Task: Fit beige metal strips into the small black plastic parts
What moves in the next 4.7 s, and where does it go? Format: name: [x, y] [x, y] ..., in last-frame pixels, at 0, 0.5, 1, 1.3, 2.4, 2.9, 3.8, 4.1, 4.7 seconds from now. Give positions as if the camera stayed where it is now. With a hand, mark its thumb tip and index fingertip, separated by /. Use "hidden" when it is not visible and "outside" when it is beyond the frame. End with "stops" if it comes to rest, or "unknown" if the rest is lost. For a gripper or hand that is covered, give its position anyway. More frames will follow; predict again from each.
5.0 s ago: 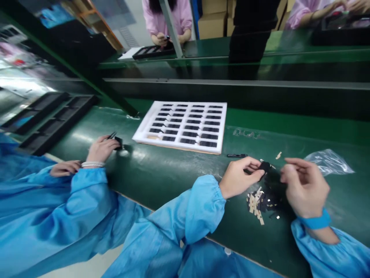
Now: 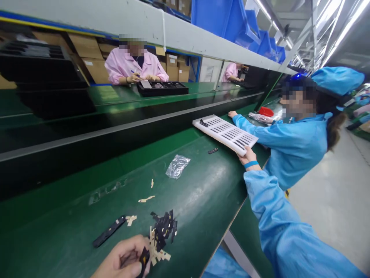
flat black plastic part: hidden [118, 251] [95, 238] [84, 237] [105, 223] [104, 223] [97, 226] [98, 227] [93, 236]

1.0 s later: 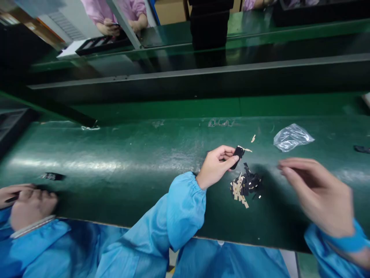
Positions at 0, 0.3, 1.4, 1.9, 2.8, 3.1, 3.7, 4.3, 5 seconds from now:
flat black plastic part: [238, 155] [230, 148] [243, 148] [245, 149] [249, 149] [251, 150] [242, 153] [254, 108] [254, 108]
left hand: [242, 158]/[238, 154] [239, 157]/[238, 154] [241, 160]/[239, 158] [242, 161]/[241, 158] [245, 163]/[239, 159] [244, 163]/[241, 159] [244, 160]/[239, 156] [220, 146]/[222, 142] [213, 145]/[216, 143]

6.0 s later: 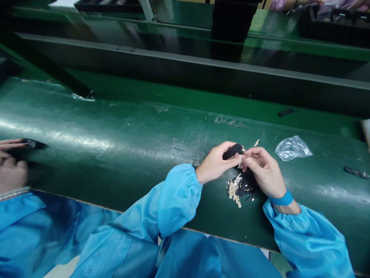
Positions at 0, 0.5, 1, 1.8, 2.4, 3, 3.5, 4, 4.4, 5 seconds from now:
beige metal strip: [240, 158] [238, 157] [239, 160] [241, 159] [240, 158] [241, 158] [241, 160] [241, 159] [249, 149] [251, 137]
left hand: [243, 160]/[240, 153] [237, 154]/[237, 150] [233, 157]/[236, 160] [234, 155]/[235, 150] [236, 157]/[235, 158] [236, 159]/[234, 159] [238, 163]/[237, 162] [238, 161]/[236, 161] [234, 156]/[234, 153] [237, 162]/[235, 156]
right hand: [243, 161]/[244, 156] [239, 160]/[239, 160] [238, 160]/[237, 161] [238, 160]/[238, 162] [241, 161]/[240, 163] [240, 160]/[238, 161] [241, 162]/[237, 163] [241, 162]/[238, 163] [254, 151]/[250, 150] [247, 155]/[245, 160]

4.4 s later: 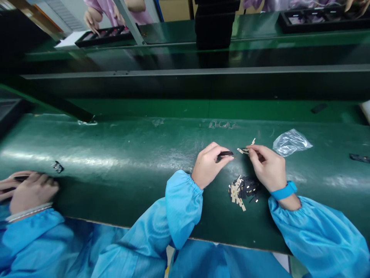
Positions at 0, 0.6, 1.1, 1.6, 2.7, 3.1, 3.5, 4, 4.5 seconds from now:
flat black plastic part: [225, 154] [233, 160] [234, 160] [236, 157] [239, 154] stops
beige metal strip: [246, 149] [246, 137] stops
left hand: [232, 158]/[232, 155] [235, 164]/[233, 157] [240, 168]/[235, 155] [235, 162]/[237, 156] [239, 160]/[237, 158] [239, 162]/[239, 156] stops
right hand: [252, 151]/[248, 149] [245, 155]/[245, 160] [242, 159]/[247, 165] [241, 157]/[246, 160] stops

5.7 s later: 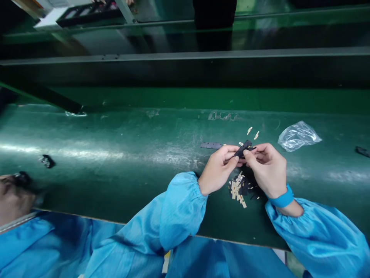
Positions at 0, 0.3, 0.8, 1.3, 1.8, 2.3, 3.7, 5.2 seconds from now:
left hand: [240, 158]/[242, 152] [242, 157]/[241, 151] [242, 155]/[238, 155] [238, 158]/[234, 158] stops
right hand: [244, 151]/[252, 153] [243, 151]/[250, 150] [247, 149]/[247, 151] [244, 155]/[245, 157] [244, 155]/[245, 151] [246, 156]/[249, 158] stops

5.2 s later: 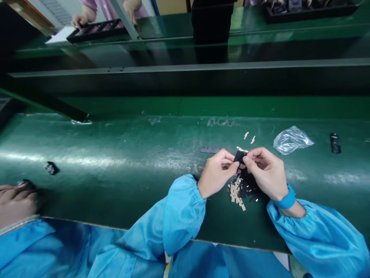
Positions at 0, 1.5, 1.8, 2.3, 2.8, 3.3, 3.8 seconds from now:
flat black plastic part: [239, 158] [241, 167] [240, 172] [240, 170] stops
left hand: [240, 164]/[234, 163] [244, 168]/[239, 169] [244, 172]/[242, 175] [244, 171]/[241, 174] [244, 170]/[241, 173] [245, 170]/[241, 174] [244, 168]/[237, 172]
right hand: [243, 157]/[246, 159] [244, 164]/[249, 165] [244, 166]/[246, 167] [258, 154]/[247, 162] [252, 159]/[253, 160] [251, 157]/[254, 162] [256, 149]/[253, 152]

